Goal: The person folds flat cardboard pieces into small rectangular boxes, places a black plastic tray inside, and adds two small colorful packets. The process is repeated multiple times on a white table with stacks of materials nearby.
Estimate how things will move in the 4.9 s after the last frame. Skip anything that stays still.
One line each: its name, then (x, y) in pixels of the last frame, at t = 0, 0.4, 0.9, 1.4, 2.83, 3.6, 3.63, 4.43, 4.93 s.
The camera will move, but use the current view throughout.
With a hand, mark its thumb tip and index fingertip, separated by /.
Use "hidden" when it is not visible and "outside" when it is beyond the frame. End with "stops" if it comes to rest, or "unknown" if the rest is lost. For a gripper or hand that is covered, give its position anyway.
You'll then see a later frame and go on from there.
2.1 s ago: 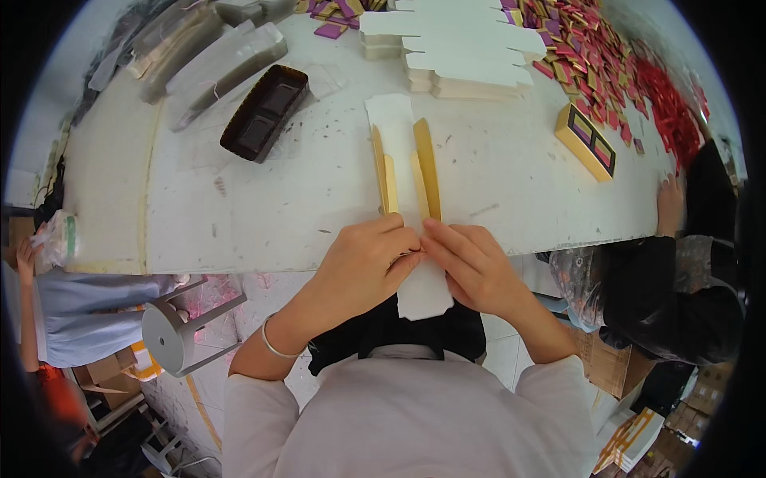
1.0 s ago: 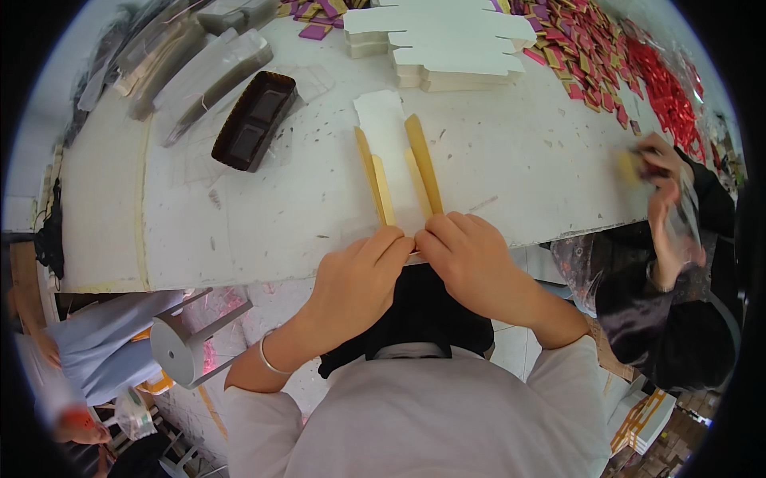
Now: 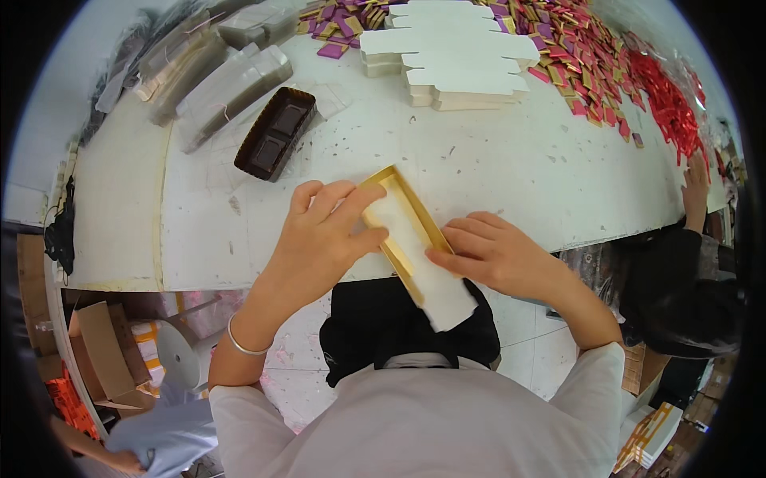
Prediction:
gold and white cardboard box: (410, 239) (395, 233) (383, 218) (384, 215) (393, 207) (443, 187) (439, 190) (438, 194) (439, 176)
dark plastic tray: (276, 133) (276, 133) (276, 133) (276, 133) (276, 133) (276, 133) (276, 133) (230, 132) (488, 164)
left hand: (370, 248)/(376, 232) (383, 288)/(378, 276) (404, 272)/(405, 267) (401, 273)/(398, 252) (366, 238)/(382, 159) (416, 224)/(408, 165) (417, 228)/(408, 168) (423, 222)/(418, 155) (420, 206)/(416, 134)
right hand: (463, 261)/(439, 246) (445, 270)/(429, 255) (434, 268)/(412, 246) (430, 271)/(419, 259) (463, 238)/(445, 228) (545, 69)/(546, 65) (539, 64)/(539, 60) (248, 133)/(254, 124) (473, 149)/(468, 131)

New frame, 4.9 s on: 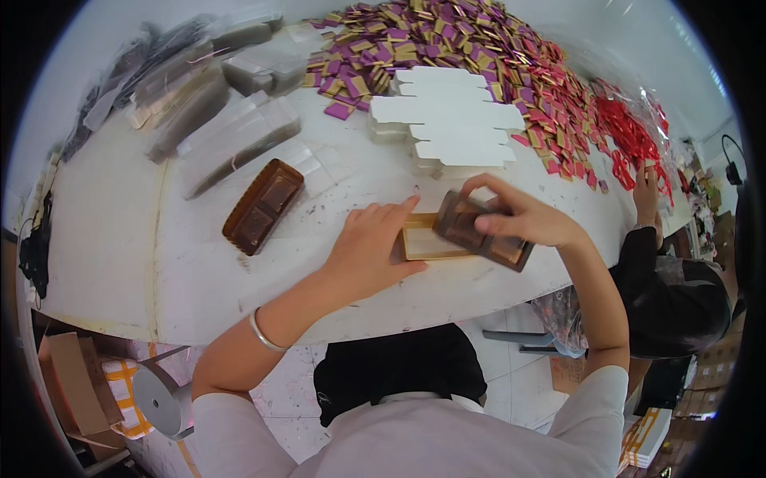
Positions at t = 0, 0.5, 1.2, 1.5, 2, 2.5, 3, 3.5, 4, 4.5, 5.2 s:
gold and white cardboard box: (438, 240) (449, 250) (438, 253) (429, 250) (426, 261) (423, 262) (428, 244) (450, 238) stops
dark plastic tray: (483, 231) (453, 247) (439, 251) (430, 247) (429, 256) (424, 259) (434, 240) (454, 234) stops
left hand: (420, 267)/(419, 202) (418, 277)/(424, 215) (402, 281)/(417, 215) (394, 279)/(410, 212) (394, 275)/(414, 211) (388, 283)/(406, 219) (397, 278)/(410, 214) (416, 271)/(422, 207) (429, 269)/(430, 207) (432, 273)/(434, 215) (422, 270)/(426, 224)
right hand: (474, 220)/(466, 201) (445, 234)/(434, 225) (492, 272)/(471, 255) (492, 272)/(470, 253) (488, 277)/(474, 266) (455, 312)/(448, 271) (531, 172)/(533, 160) (531, 105)/(528, 102) (458, 232)/(452, 219) (454, 260)/(446, 242) (533, 150)/(534, 133)

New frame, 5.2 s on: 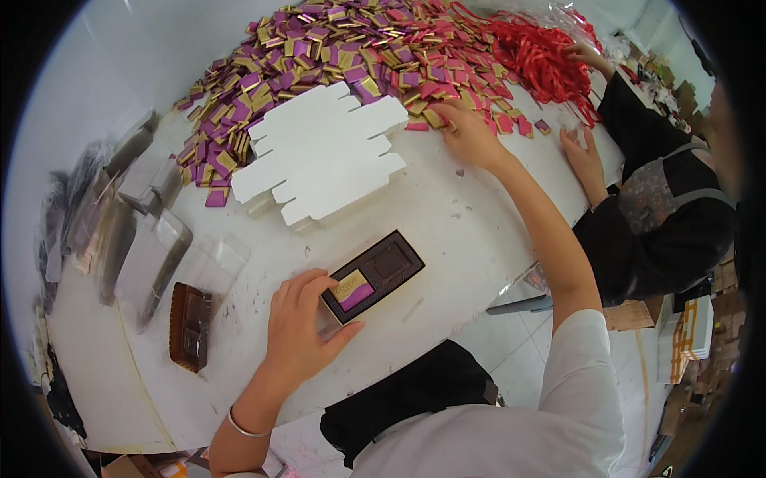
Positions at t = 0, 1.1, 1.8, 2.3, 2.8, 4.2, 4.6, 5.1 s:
gold and white cardboard box: (372, 280) (376, 273) (419, 251) (476, 181) stops
dark plastic tray: (372, 277) (373, 273) (423, 248) (478, 175) stops
purple and gold packet: (352, 289) (352, 289) (409, 254) (464, 176) (464, 176) (464, 176) (464, 176) hidden
pink and gold packet: (436, 116) (386, 258) (438, 246) (495, 177) (495, 177) (495, 177) (495, 177) hidden
gold and white cardboard box: (321, 152) (321, 152) (321, 152) (321, 152) (307, 146) (343, 321) (353, 307) (342, 368)
left hand: (354, 324)/(331, 283) (362, 318)/(342, 279) (366, 322)/(337, 276) (298, 287)/(278, 262) (267, 312)/(256, 289) (352, 360)/(340, 358) (365, 385)/(330, 347) (310, 338)/(309, 305)
right hand: (441, 127)/(435, 108) (394, 261)/(398, 245) (446, 268)/(439, 240) (370, 209)/(354, 163) (334, 202)/(336, 182) (393, 347)/(394, 338) (381, 345)/(390, 342) (415, 374)/(400, 369)

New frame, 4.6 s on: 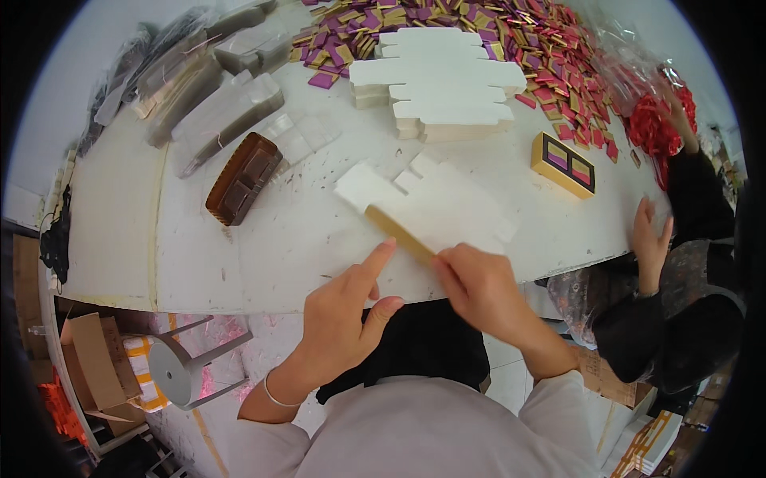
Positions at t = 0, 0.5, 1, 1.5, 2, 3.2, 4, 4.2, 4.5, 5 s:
gold and white cardboard box: (429, 215) (384, 277) (383, 266) (380, 257) (383, 259) (411, 249) (403, 229) (404, 230) (403, 235) (422, 247)
left hand: (403, 299)/(388, 245) (363, 235)/(380, 202) (367, 237)/(384, 213) (367, 244)/(374, 233) (368, 303)/(362, 279) (418, 303)/(417, 300) (412, 282)/(410, 257) (411, 284)/(409, 267) (412, 306)/(408, 298) (403, 318)/(391, 295)
right hand: (432, 268)/(443, 269) (443, 318)/(434, 305) (405, 303)/(399, 290) (396, 277)/(390, 278) (416, 262)/(418, 247) (439, 305)/(429, 284) (422, 303)/(427, 275) (429, 303)/(430, 286) (432, 304)/(427, 296) (461, 276)/(453, 257)

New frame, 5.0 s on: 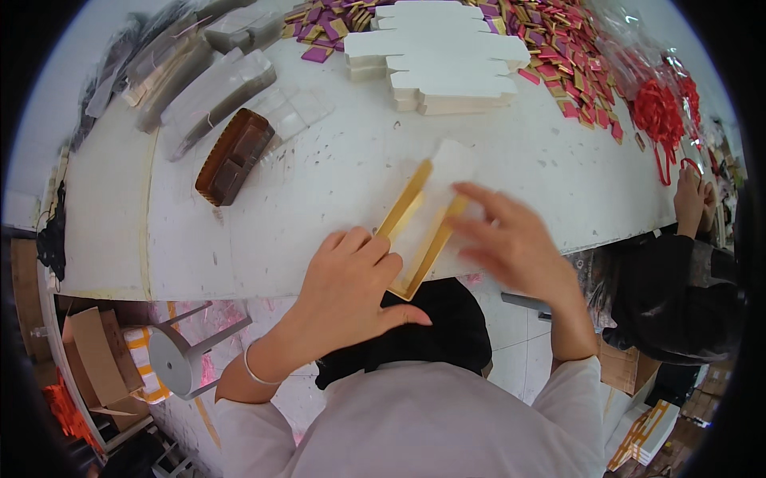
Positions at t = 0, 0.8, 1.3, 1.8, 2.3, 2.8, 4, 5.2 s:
gold and white cardboard box: (421, 225) (406, 234) (403, 227) (398, 209) (388, 215) (389, 207) (396, 200) (428, 183)
dark plastic tray: (235, 157) (235, 157) (235, 157) (235, 157) (235, 157) (235, 157) (235, 157) (230, 97)
left hand: (403, 301)/(390, 276) (370, 255)/(383, 205) (397, 301)/(392, 274) (410, 269)/(411, 260) (401, 275)/(400, 264) (389, 248)/(389, 222) (360, 241)/(369, 167) (404, 222)/(410, 148)
right hand: (464, 256)/(455, 236) (451, 280)/(441, 258) (458, 266)/(442, 253) (431, 266)/(429, 258) (431, 286)/(427, 282) (411, 266)/(404, 247) (442, 245)/(435, 189) (270, 92)/(269, 96)

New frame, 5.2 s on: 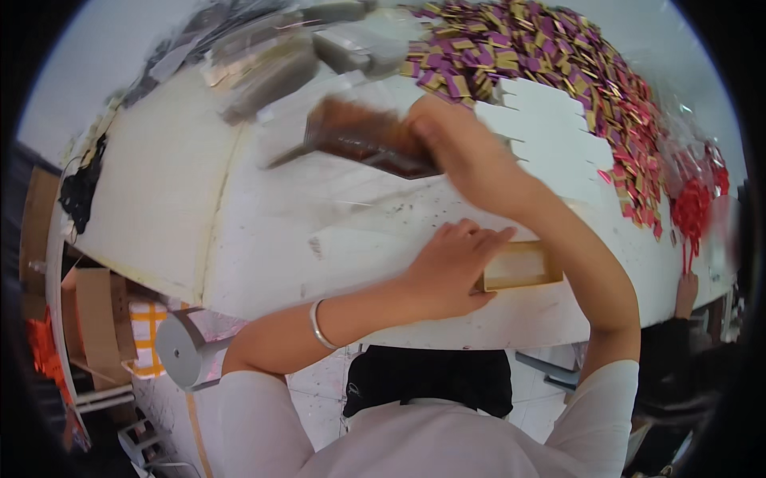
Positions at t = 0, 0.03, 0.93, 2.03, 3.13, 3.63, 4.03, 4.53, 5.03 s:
gold and white cardboard box: (519, 265) (518, 264) (519, 269) (504, 282) (493, 274) (498, 261) (503, 264) (515, 273) (512, 269)
dark plastic tray: (376, 137) (395, 135) (548, 275) (515, 282) (505, 274) (510, 261) (515, 261) (526, 271) (519, 267)
purple and gold packet: hidden hidden hidden hidden hidden hidden hidden (540, 257) (517, 268)
left hand: (489, 293)/(514, 232) (487, 292)/(510, 230) (482, 292)/(515, 228) (465, 296)/(507, 247) (472, 297)/(491, 234) (464, 289)/(491, 226) (469, 290)/(489, 228) (481, 296)/(505, 229) (487, 296)/(501, 229)
right hand: (417, 147)/(411, 149) (447, 127)/(439, 132) (553, 255)/(550, 251) (541, 321)/(527, 278) (506, 334)/(517, 284) (621, 174)/(624, 163) (610, 145)/(606, 129) (548, 245)/(547, 230) (518, 284)/(524, 261)

